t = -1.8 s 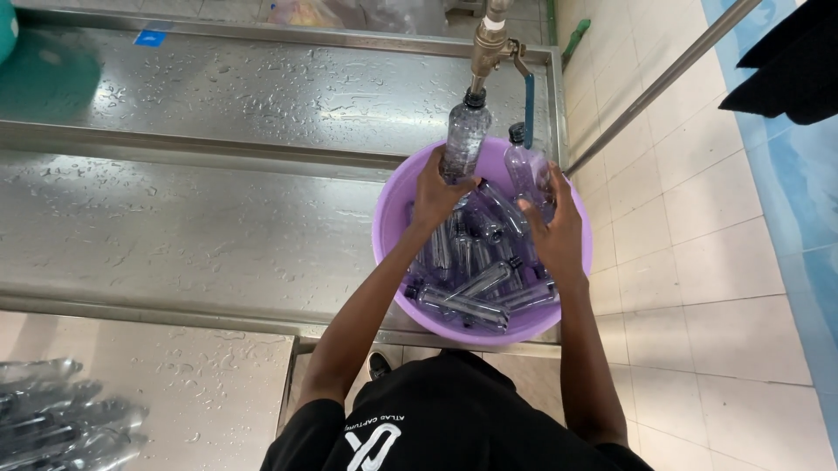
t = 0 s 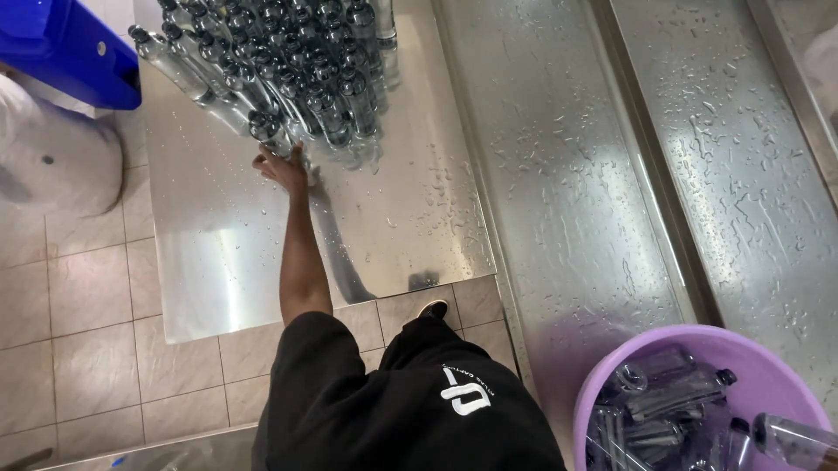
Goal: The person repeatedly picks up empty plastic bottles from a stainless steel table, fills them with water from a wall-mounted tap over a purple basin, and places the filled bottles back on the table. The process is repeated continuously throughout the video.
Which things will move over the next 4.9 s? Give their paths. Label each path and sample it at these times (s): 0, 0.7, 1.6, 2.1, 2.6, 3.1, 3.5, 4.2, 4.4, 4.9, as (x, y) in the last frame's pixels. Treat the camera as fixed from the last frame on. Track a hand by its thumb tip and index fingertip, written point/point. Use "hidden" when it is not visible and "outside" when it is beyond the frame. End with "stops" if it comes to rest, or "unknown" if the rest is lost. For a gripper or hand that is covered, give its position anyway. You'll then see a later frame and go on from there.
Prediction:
clear plastic bottle with black neck: hidden hidden outside (760, 461) outside outside outside outside outside outside
left hand: (299, 137)/(257, 136) (313, 145)/(272, 147) outside outside outside outside outside outside outside outside

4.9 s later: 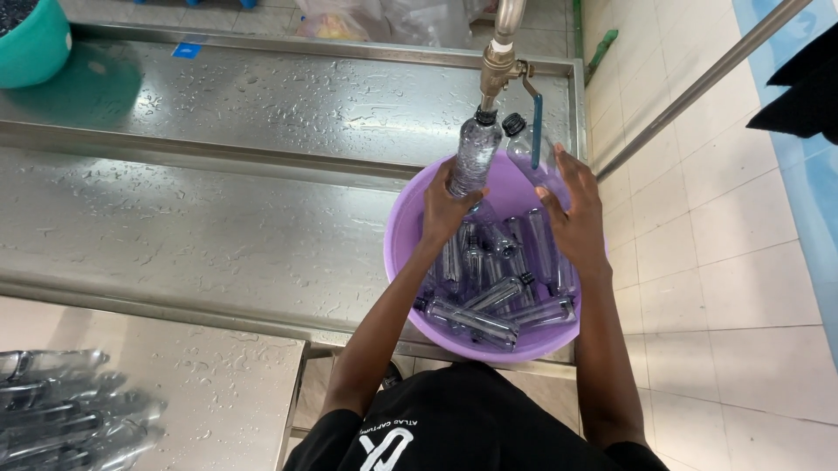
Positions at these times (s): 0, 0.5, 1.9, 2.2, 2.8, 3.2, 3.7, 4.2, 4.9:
clear plastic bottle with black neck: (474, 157) (423, 182) outside hidden hidden hidden hidden hidden hidden
clear plastic bottle with black neck: (534, 164) (505, 165) hidden (471, 195) (480, 170) (491, 160) stops
clear plastic bottle with black neck: hidden hidden hidden hidden hidden hidden hidden (557, 219) (549, 191)
left hand: (488, 191)/(464, 158) (437, 219)/(413, 188) outside outside (422, 247)/(401, 210) (503, 205)/(477, 171) (503, 201)/(470, 171) (499, 200)/(471, 168) (499, 198)/(469, 163)
right hand: (540, 187)/(558, 147) (505, 186)/(529, 144) unknown

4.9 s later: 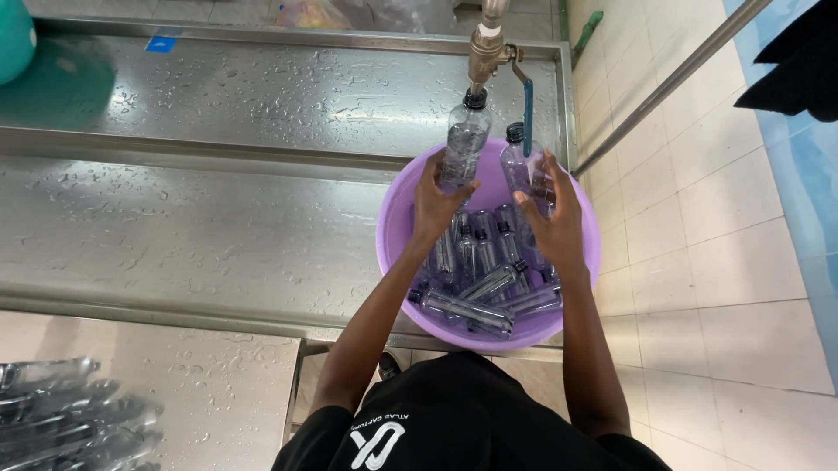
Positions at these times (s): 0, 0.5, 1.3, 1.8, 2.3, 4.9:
clear plastic bottle with black neck: (465, 144) (465, 144) (463, 145) (461, 148) (382, 174) hidden
clear plastic bottle with black neck: (528, 175) (522, 163) (520, 159) (522, 156) (475, 162) (494, 172)
left hand: (480, 184)/(450, 150) (480, 187)/(453, 154) (483, 185)/(456, 152) (478, 188)/(450, 157) (410, 210)/(379, 185) outside
right hand: (516, 192)/(549, 152) (516, 181)/(544, 138) (517, 179)/(543, 136) (518, 173)/(542, 133) (469, 172)/(503, 127) (509, 158)/(514, 164)

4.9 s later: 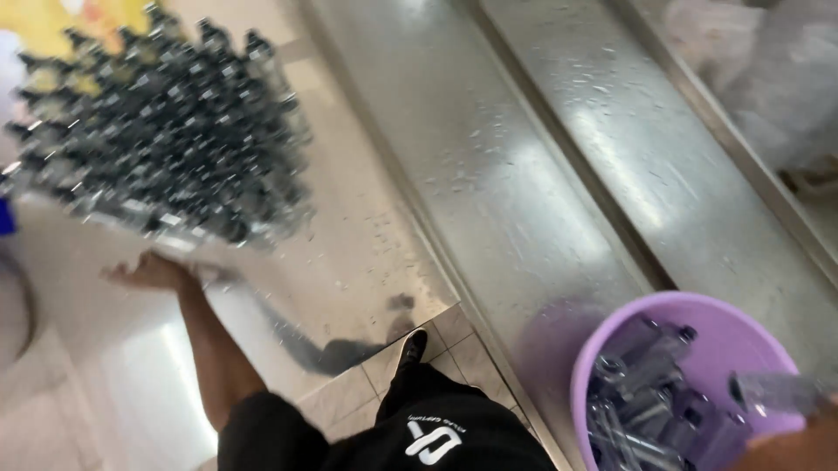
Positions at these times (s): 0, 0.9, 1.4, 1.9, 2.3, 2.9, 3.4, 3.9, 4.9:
clear plastic bottle with black neck: (786, 394) outside outside outside outside outside outside (826, 377) (266, 298)
clear plastic bottle with black neck: hidden hidden hidden (752, 460) outside outside outside outside hidden
left hand: (132, 253)/(86, 266) outside outside (824, 434)/(818, 365) (826, 434)/(831, 370) (820, 428)/(827, 367) (832, 433)/(832, 367) (790, 404)/(810, 350) (292, 297)/(258, 295)
right hand: (821, 404)/(824, 417) outside (792, 411)/(805, 402) (795, 454)/(778, 440) outside/(755, 451) outside outside outside unknown

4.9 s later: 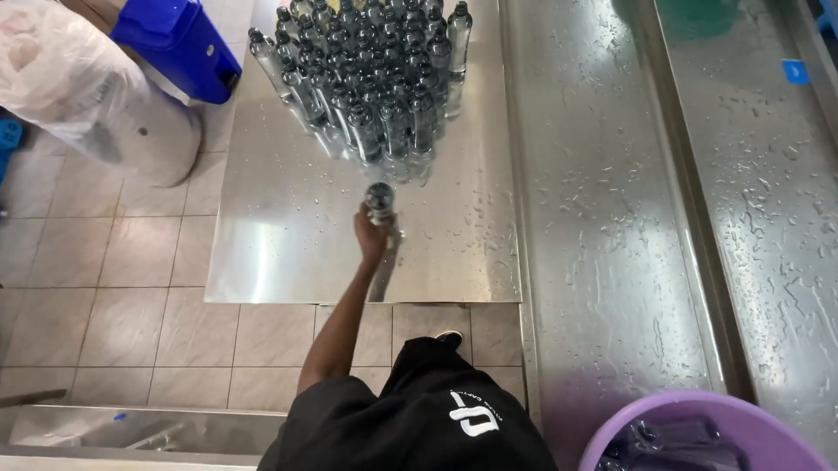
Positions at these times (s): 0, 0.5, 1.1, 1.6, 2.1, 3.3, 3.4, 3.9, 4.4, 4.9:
clear plastic bottle with black neck: (380, 204) (311, 134) hidden hidden hidden hidden hidden hidden hidden hidden
left hand: (398, 214)/(375, 199) (332, 146)/(307, 136) (318, 124)/(269, 129) (605, 326)/(611, 286) outside outside outside outside outside outside

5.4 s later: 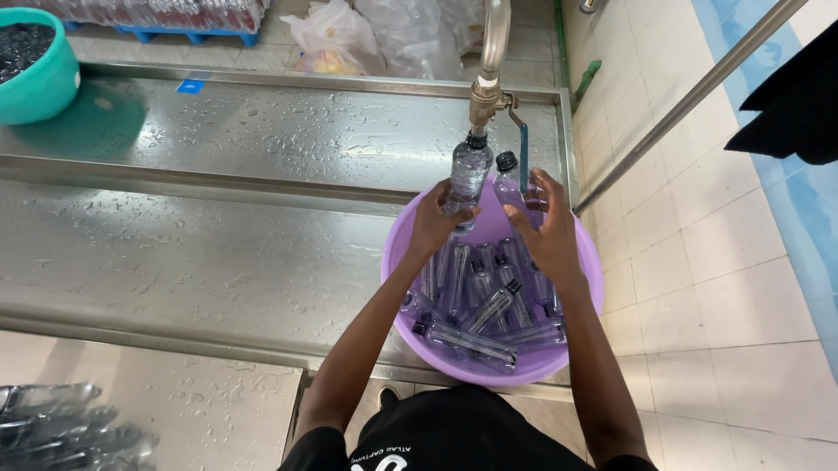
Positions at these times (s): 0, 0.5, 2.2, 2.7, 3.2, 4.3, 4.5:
clear plastic bottle with black neck: (466, 181) (444, 194) outside outside hidden hidden hidden
clear plastic bottle with black neck: (519, 198) (497, 189) hidden hidden (475, 189) (478, 180) (479, 179)
left hand: (481, 215)/(461, 180) (457, 231)/(440, 197) outside outside outside (495, 225)/(469, 198) (494, 222)/(470, 195)
right hand: (507, 207)/(540, 167) (484, 199)/(510, 161) unknown

